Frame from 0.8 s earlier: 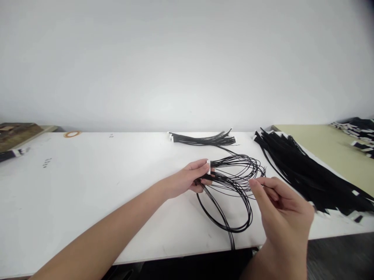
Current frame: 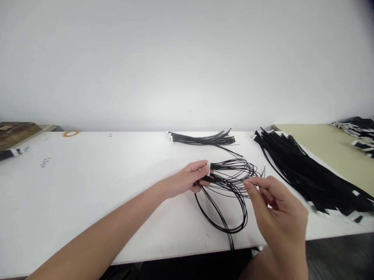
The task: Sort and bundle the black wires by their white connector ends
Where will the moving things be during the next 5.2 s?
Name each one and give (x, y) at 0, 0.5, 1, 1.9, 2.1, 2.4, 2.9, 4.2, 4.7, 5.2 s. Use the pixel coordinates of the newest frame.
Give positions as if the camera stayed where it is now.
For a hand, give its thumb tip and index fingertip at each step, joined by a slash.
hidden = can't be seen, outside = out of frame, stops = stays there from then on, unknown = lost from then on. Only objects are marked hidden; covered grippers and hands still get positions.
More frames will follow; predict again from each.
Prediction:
looped black wire bundle with white connectors: (224, 184) (224, 185) (223, 187) (227, 171) (227, 171) (224, 167) (227, 176) (227, 181) stops
left hand: (212, 167)/(207, 176) (212, 167)/(206, 177) (216, 171)/(207, 182) (205, 159)/(208, 169) (207, 160)/(208, 171) (203, 156)/(205, 166) (208, 161)/(208, 171) (211, 165)/(207, 175) (212, 166)/(204, 176) (212, 166)/(204, 176)
right hand: (247, 185)/(247, 184) (246, 183)/(244, 182) (225, 181)/(222, 181) (211, 184)/(207, 187) (212, 181)/(206, 183) (220, 185)/(217, 186) (306, 187)/(301, 180) (248, 182)/(249, 184) (249, 182)/(250, 184) (248, 185)/(249, 189)

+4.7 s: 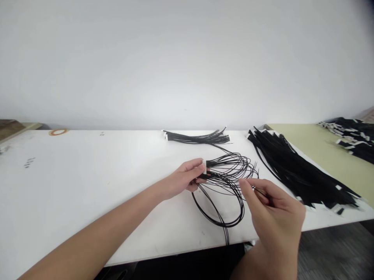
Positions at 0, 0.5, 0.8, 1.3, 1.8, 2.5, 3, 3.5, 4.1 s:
looped black wire bundle with white connectors: (222, 179) (222, 179) (222, 179) (223, 182) (221, 184) (222, 178) (220, 165) (220, 164) (219, 169)
left hand: (208, 165)/(200, 175) (208, 165)/(200, 175) (207, 165)/(201, 174) (209, 166)/(202, 175) (211, 169)/(201, 179) (204, 163)/(201, 172) (193, 152)/(197, 163) (193, 152)/(198, 163) (199, 156)/(201, 165)
right hand: (243, 180)/(245, 182) (243, 183)/(244, 187) (242, 183)/(241, 185) (244, 179)/(242, 180) (225, 181)/(222, 181) (245, 177)/(247, 173) (213, 180)/(210, 179) (221, 189)/(218, 188) (289, 205)/(277, 203)

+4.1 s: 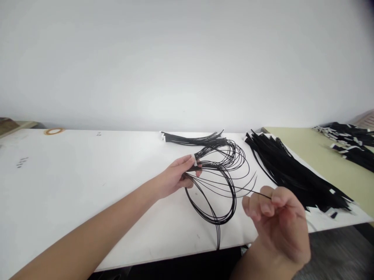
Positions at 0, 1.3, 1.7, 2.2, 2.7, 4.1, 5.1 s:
looped black wire bundle with white connectors: (215, 171) (218, 185) (217, 185) (212, 191) (218, 179) (218, 172) (219, 178)
left hand: (196, 157)/(198, 167) (202, 166)/(198, 176) (202, 167)/(196, 177) (208, 174)/(198, 184) (200, 161)/(198, 172) (198, 159)/(198, 168) (202, 165)/(196, 175)
right hand: (282, 208)/(271, 206) (242, 183)/(243, 183) (238, 185)/(236, 185) (217, 184)/(216, 188) (242, 181)/(243, 175) (257, 189)/(253, 191) (251, 182)/(252, 184)

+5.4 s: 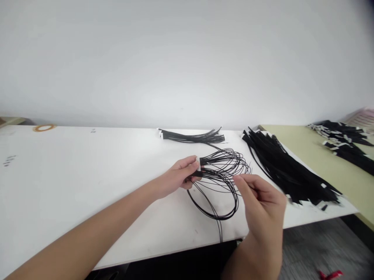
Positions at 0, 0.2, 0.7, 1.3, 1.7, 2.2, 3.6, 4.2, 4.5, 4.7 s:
looped black wire bundle with white connectors: (217, 175) (216, 175) (216, 176) (214, 178) (213, 179) (213, 182) (223, 173) (210, 162) (213, 169) (215, 177)
left hand: (201, 162)/(196, 172) (200, 162)/(196, 172) (200, 163)/(196, 173) (202, 164)/(193, 174) (202, 166)/(194, 177) (204, 168)/(196, 179) (188, 158)/(190, 171) (191, 151)/(192, 160) (196, 157)/(195, 169) (200, 162)/(197, 173)
right hand: (235, 179)/(235, 181) (234, 177)/(231, 174) (228, 178)/(226, 178) (224, 179)/(222, 179) (223, 176)/(220, 182) (217, 177)/(213, 177) (197, 183)/(189, 181) (277, 199)/(271, 198) (288, 189)/(276, 174) (288, 176)/(277, 175)

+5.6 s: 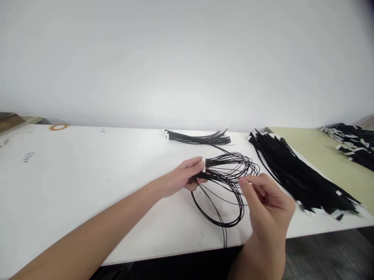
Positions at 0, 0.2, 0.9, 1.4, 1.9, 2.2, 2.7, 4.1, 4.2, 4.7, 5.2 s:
looped black wire bundle with white connectors: (223, 179) (223, 180) (221, 183) (219, 185) (219, 158) (219, 159) (224, 168) (222, 176) (222, 176) (221, 177) (221, 179)
left hand: (206, 162)/(201, 172) (207, 164)/(202, 174) (209, 165)/(201, 175) (212, 168)/(204, 180) (195, 149)/(198, 159) (193, 147)/(199, 157) (200, 156)/(200, 168) (206, 159)/(198, 169) (206, 159)/(199, 169) (209, 165)/(203, 175) (211, 167)/(203, 178)
right hand: (243, 182)/(244, 182) (240, 181)/(241, 182) (237, 184)/(234, 180) (223, 182)/(219, 181) (275, 175)/(277, 172) (224, 180)/(221, 178) (212, 180)/(209, 184) (357, 203)/(346, 198) (334, 199)/(336, 199) (229, 181)/(226, 180) (229, 180)/(225, 182)

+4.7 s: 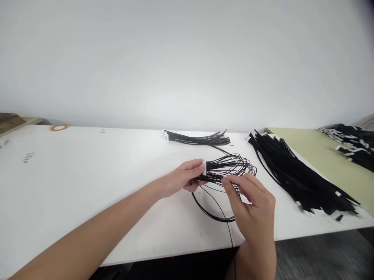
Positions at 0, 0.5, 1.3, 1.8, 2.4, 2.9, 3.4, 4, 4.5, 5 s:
looped black wire bundle with white connectors: (220, 178) (221, 180) (220, 181) (220, 178) (220, 161) (222, 161) (223, 168) (223, 178) stops
left hand: (208, 166)/(202, 176) (210, 168)/(202, 179) (210, 171)/(203, 182) (208, 168)/(202, 178) (194, 150)/(199, 161) (192, 149)/(200, 160) (200, 158)/(198, 168) (208, 168)/(206, 180) stops
right hand: (228, 182)/(225, 181) (228, 181)/(224, 183) (226, 179)/(223, 186) (226, 181)/(224, 180) (262, 177)/(256, 171) (250, 177)/(246, 165) (308, 193)/(326, 189) (234, 180)/(233, 182) (234, 180)/(231, 182) (235, 188)/(236, 187)

